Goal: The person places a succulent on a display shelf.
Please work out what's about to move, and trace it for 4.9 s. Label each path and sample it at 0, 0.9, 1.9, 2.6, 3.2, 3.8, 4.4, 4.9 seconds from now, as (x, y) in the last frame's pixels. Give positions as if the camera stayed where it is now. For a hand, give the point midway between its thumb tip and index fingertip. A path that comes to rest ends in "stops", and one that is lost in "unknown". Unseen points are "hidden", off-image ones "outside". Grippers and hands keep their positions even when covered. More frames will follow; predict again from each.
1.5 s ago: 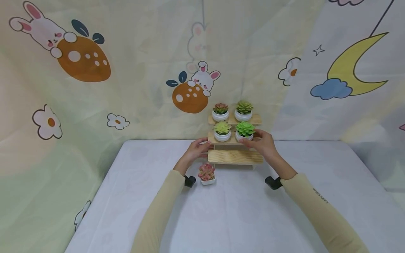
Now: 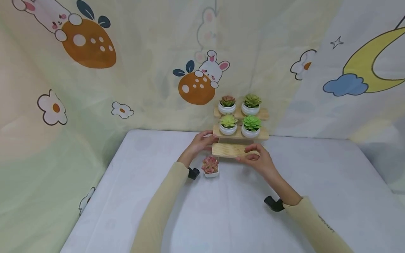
pink succulent in square white pot: (211, 167) (211, 167) (211, 169) (220, 166) (229, 156) (237, 150) (240, 147) (240, 147)
right hand: (243, 154) (217, 169) (216, 170) (226, 168) (235, 158) (243, 150) (245, 148) (246, 148)

